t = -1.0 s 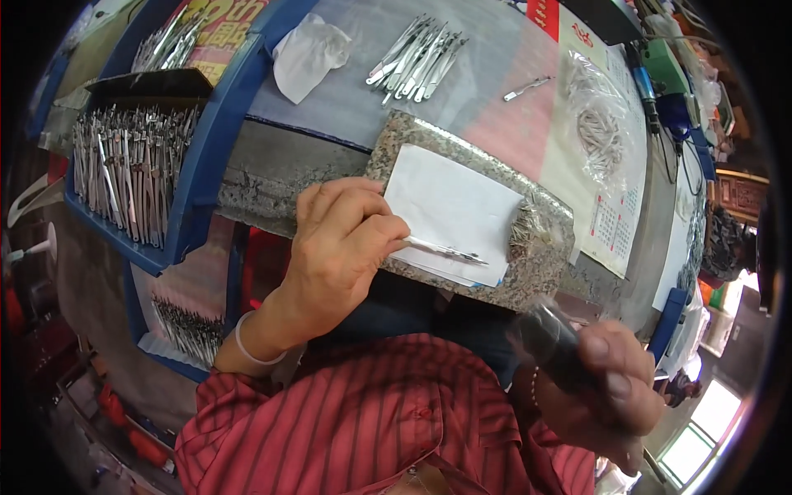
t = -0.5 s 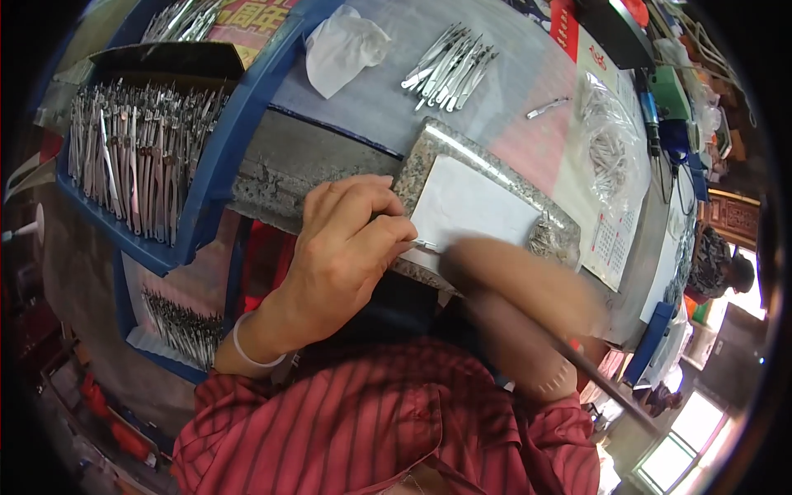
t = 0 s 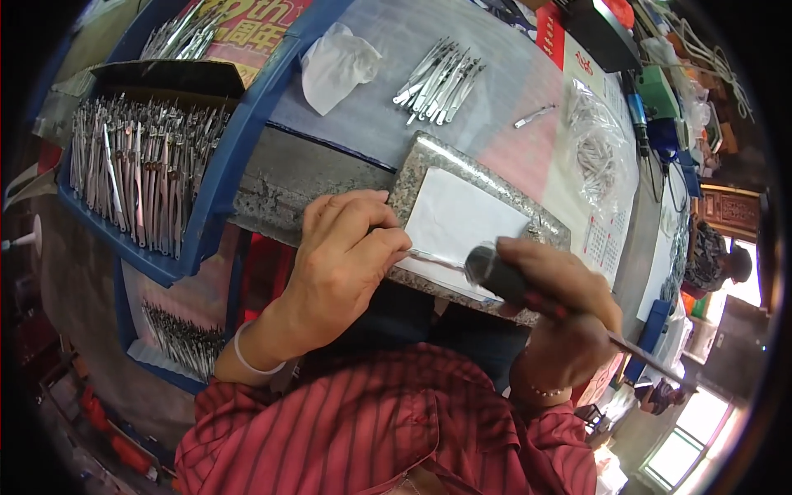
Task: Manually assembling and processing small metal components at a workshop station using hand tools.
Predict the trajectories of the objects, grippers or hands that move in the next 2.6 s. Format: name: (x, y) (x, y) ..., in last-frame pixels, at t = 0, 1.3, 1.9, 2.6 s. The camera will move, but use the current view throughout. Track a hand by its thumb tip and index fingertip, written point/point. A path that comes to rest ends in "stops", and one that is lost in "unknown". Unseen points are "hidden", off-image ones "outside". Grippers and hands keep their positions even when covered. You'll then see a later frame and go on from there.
dark-handled screwdriver: (563, 316) (571, 310) (550, 310) (551, 277)
slim silver metal component: (448, 265) (438, 194) hidden hidden
left hand: (395, 253)/(403, 241) (375, 204)/(381, 197) (433, 99)/(428, 96) (442, 62)/(431, 52)
right hand: (584, 312)/(525, 269) (556, 303)/(545, 301) (536, 307)/(531, 304) (545, 298)/(534, 292)

